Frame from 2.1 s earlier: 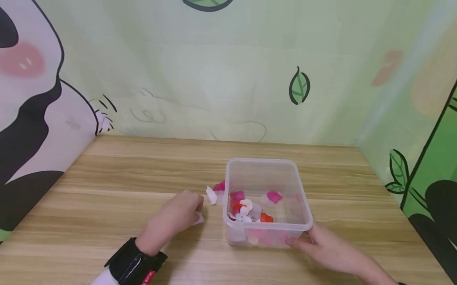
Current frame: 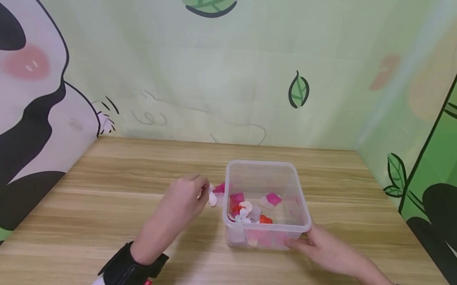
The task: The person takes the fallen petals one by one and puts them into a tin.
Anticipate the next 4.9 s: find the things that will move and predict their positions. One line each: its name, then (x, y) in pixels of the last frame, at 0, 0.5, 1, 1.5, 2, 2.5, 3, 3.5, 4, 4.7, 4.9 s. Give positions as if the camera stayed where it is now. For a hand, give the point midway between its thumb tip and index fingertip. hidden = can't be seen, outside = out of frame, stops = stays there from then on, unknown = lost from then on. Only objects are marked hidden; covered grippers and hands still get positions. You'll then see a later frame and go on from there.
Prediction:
pale lavender petal: hidden (233, 192) (238, 214) stops
white petal: (213, 200) (213, 200) (213, 200) (213, 200) (213, 203) (211, 209) (210, 216) (216, 188) (233, 188) (241, 212) (241, 212)
left hand: (206, 186) (228, 190) (216, 180) (210, 194) (207, 199) (210, 202) (210, 209) (212, 184) (225, 184) (219, 181) (214, 188)

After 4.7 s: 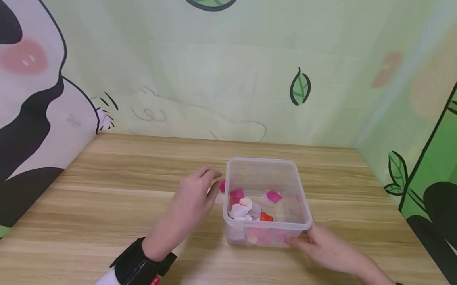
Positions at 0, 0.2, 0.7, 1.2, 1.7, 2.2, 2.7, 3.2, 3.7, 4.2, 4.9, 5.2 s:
small white petal: hidden hidden hidden hidden hidden (210, 187) (223, 191) (240, 195) (233, 195) stops
translucent pale pink petal: (219, 199) (219, 199) (219, 199) (219, 199) (219, 199) (219, 199) (219, 199) (219, 199) (219, 199) (218, 205) (214, 210) (214, 210)
left hand: (219, 178) (215, 186) (214, 192) (213, 193) (207, 196) (209, 184) (222, 175) (232, 179) (215, 193) (210, 207) (206, 204) (208, 203)

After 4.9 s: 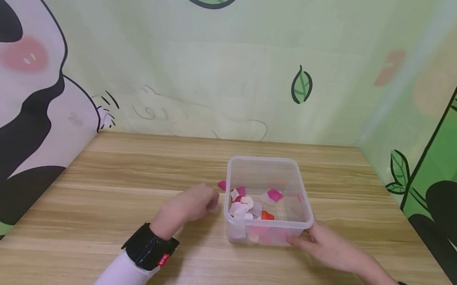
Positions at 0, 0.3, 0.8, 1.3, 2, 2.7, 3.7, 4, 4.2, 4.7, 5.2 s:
translucent pale pink petal: (215, 208) (215, 208) (213, 205) (219, 187) (234, 174) (246, 196) stops
translucent pale lilac petal: hidden hidden hidden hidden hidden hidden (216, 212) (215, 209) (214, 207) (211, 202) (221, 195)
left hand: (207, 203) (209, 202) (209, 191) (218, 180) (229, 174) (222, 176) (213, 208) (213, 209) (215, 208) (208, 196) (215, 175)

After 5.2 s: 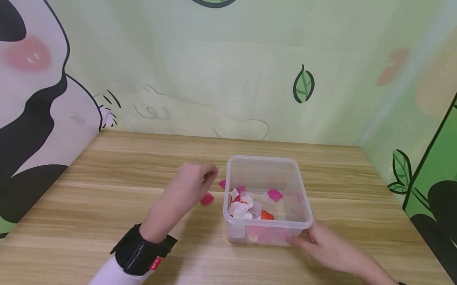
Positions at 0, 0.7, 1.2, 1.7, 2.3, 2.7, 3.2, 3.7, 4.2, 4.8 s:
translucent pale lilac petal: (223, 194) (240, 183) (244, 191) stops
deep pink petal: (207, 199) (207, 199) (207, 199) (207, 197) (205, 207) (207, 204) (215, 174) (234, 176) (238, 198) (238, 198)
left hand: (216, 174) (234, 179) (214, 175) (208, 195) (204, 201) (205, 197) (211, 172) (228, 173) (226, 169) (221, 185)

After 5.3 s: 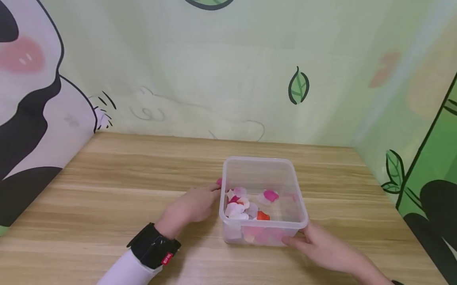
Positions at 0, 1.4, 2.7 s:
magenta petal: (219, 183) (212, 199) (236, 201)
left hand: (218, 190) (207, 197) (235, 189)

